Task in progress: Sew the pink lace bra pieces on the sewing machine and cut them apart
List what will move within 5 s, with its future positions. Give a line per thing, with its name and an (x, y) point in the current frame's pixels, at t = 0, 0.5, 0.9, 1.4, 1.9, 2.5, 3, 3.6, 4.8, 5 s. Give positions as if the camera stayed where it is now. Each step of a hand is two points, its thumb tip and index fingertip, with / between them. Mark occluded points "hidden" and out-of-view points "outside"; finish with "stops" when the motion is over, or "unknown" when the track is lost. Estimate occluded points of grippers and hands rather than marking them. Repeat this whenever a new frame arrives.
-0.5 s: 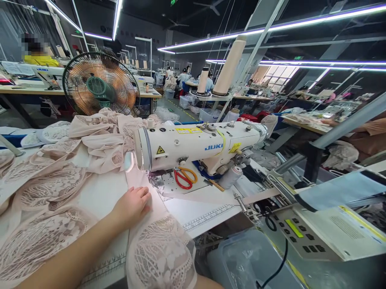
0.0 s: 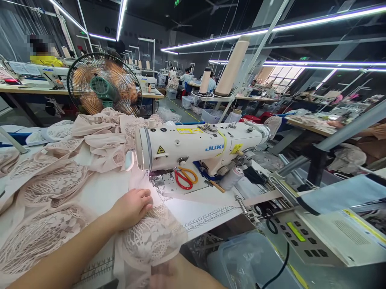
pink lace bra piece: (151, 249) (142, 238) (140, 233) (136, 230) (131, 228) (128, 231) (127, 222) (122, 213) (124, 199) (124, 199)
left hand: (150, 203)/(151, 207) (154, 198)/(154, 204) (154, 197)/(154, 196) (152, 198)/(152, 189) (147, 202)/(147, 185) (151, 222)/(161, 211) (146, 208)/(158, 207) (147, 195)/(154, 195) (141, 178)/(148, 179) unknown
right hand: (144, 278)/(131, 260) (140, 255)/(136, 248) (139, 246)/(139, 237) (135, 245)/(132, 232) (125, 244)/(128, 233) (171, 221)/(161, 216) (167, 221)/(157, 213) (158, 208)/(151, 199) stops

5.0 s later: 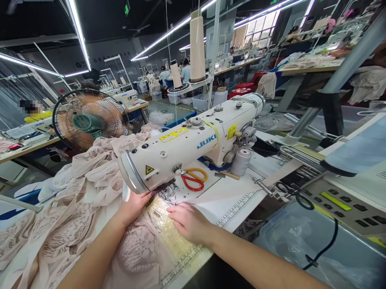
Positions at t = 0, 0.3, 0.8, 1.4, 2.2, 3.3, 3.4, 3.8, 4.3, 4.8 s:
pink lace bra piece: (138, 230) (138, 244) (150, 245) (161, 239) (162, 235) (160, 237) (163, 239) (166, 239) stops
right hand: (175, 222)/(167, 220) (175, 221)/(167, 220) (163, 255)/(162, 252) (175, 227)/(169, 215) (173, 220)/(167, 209) stops

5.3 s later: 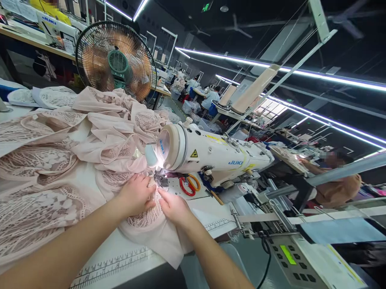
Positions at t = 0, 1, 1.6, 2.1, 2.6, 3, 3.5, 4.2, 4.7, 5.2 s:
pink lace bra piece: (144, 213) (150, 198) (145, 191) (145, 185) (144, 184) (147, 190) (148, 187) (143, 173) (140, 171) (137, 168)
left hand: (153, 202)/(153, 190) (143, 199)/(139, 193) (135, 187)/(137, 168) (134, 176)/(135, 161) (136, 165)/(137, 157) (160, 218)/(164, 207) (151, 206)/(157, 200) (152, 197)/(164, 195) (150, 201)/(159, 197) (143, 188)/(153, 186)
right hand: (161, 201)/(157, 189) (167, 204)/(159, 194) (163, 205)/(157, 182) (163, 206)/(158, 197) (162, 203)/(159, 200) (167, 223)/(165, 218) (167, 220)/(163, 213) (165, 207)/(160, 198) (162, 205)/(159, 195) (160, 200)/(159, 185)

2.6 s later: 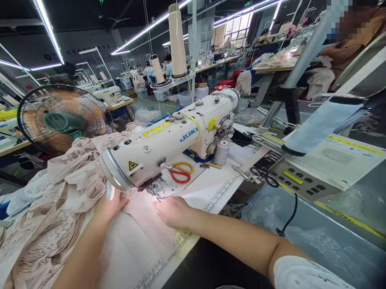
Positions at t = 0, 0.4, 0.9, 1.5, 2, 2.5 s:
pink lace bra piece: (140, 207) (143, 212) (141, 209) (129, 201) (128, 201) (125, 200)
left hand: (125, 197)/(124, 187) (165, 227)/(167, 214) (151, 223)/(157, 213) (147, 216)/(158, 206) (150, 218)/(158, 209) (141, 210)/(151, 201)
right hand: (160, 214)/(160, 210) (174, 227)/(173, 222) (172, 225)/(169, 219) (165, 215)/(160, 208) (162, 214)/(159, 205) (159, 212)/(154, 198)

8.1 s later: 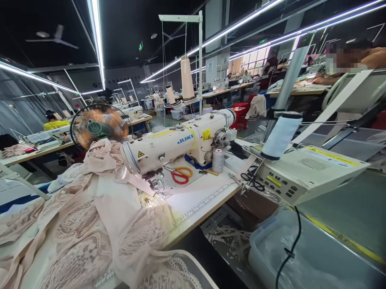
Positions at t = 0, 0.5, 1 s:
pink lace bra piece: hidden (160, 279) (154, 260)

